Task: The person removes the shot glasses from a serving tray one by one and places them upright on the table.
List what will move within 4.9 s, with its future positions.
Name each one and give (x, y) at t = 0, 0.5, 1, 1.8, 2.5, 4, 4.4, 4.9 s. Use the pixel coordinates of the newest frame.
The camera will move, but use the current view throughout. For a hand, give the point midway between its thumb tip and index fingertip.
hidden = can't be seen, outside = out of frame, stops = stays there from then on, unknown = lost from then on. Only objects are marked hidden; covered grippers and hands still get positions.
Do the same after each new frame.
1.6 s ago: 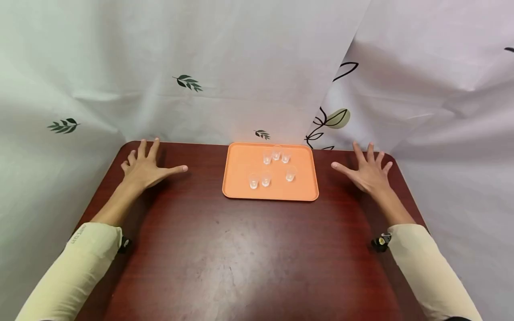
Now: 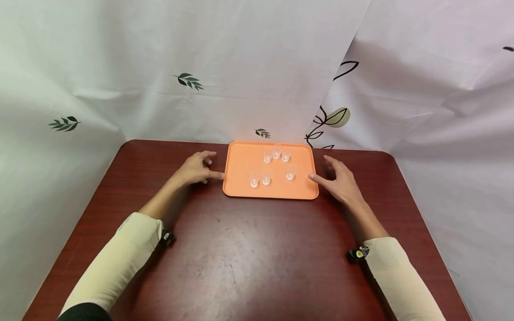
clear shot glass: (291, 174) (291, 174) (291, 174) (292, 171) (302, 168) (325, 151) stops
left hand: (216, 164) (229, 169) stops
right hand: (316, 164) (307, 167) (299, 169) (285, 171) (294, 167) (318, 148) (321, 148) (326, 153)

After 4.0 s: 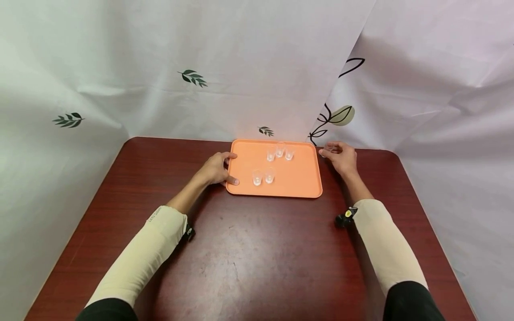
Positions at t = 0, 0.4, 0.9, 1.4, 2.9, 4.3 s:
clear shot glass: (289, 154) (289, 154) (289, 154) (289, 154) (289, 154) (302, 157)
right hand: (322, 147) (324, 147) (329, 152) (329, 159) (290, 152) (296, 156)

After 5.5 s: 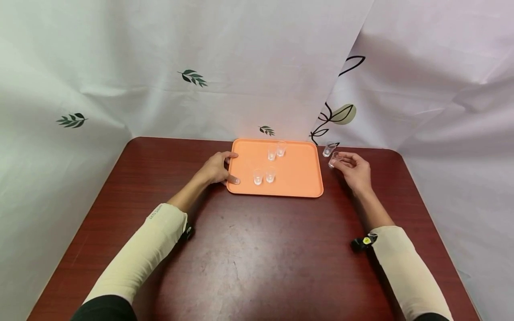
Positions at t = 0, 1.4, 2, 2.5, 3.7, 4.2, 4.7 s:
clear shot glass: (334, 160) (343, 152) stops
right hand: (334, 157) (342, 149) (347, 155) (349, 162) (303, 165) (286, 169) (271, 173)

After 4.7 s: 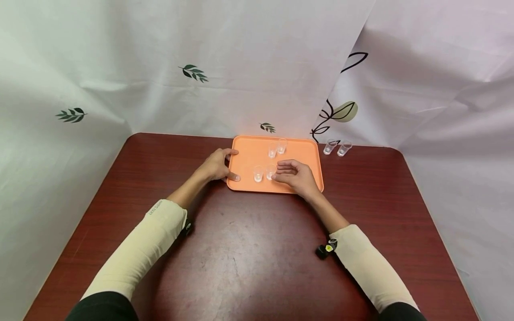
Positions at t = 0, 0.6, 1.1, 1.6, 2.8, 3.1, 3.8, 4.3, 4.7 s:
clear shot glass: (271, 174) (273, 172) (283, 172) (295, 172) (336, 164) (345, 162) (354, 154) stops
right hand: (272, 170) (268, 171) (278, 171) (290, 171) (335, 160) (345, 159) (354, 153) (357, 150) (358, 152)

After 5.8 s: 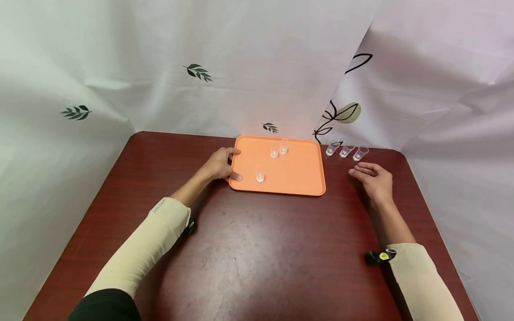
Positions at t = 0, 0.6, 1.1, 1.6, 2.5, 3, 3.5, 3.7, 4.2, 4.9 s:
clear shot glass: (260, 175) (260, 175) (260, 175) (260, 175) (261, 173) (267, 174) (280, 174) (287, 175) (305, 176) (333, 171)
right hand: (353, 167) (319, 168) (290, 173) (271, 174) (255, 172) (259, 173) (274, 172) (282, 173) (300, 172) (332, 166)

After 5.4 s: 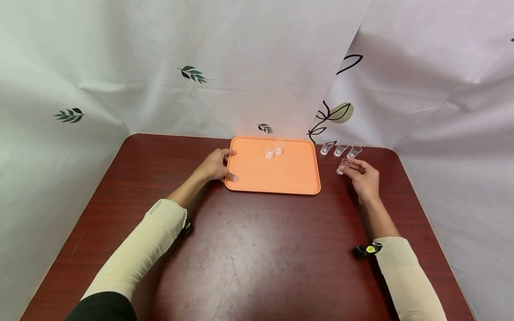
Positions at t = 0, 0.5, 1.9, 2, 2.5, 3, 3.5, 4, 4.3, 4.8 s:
clear shot glass: (343, 167) (353, 163) (358, 161) stops
right hand: (343, 162) (353, 160) (354, 169) (350, 168) (325, 163) (306, 155) (289, 150) (278, 147) stops

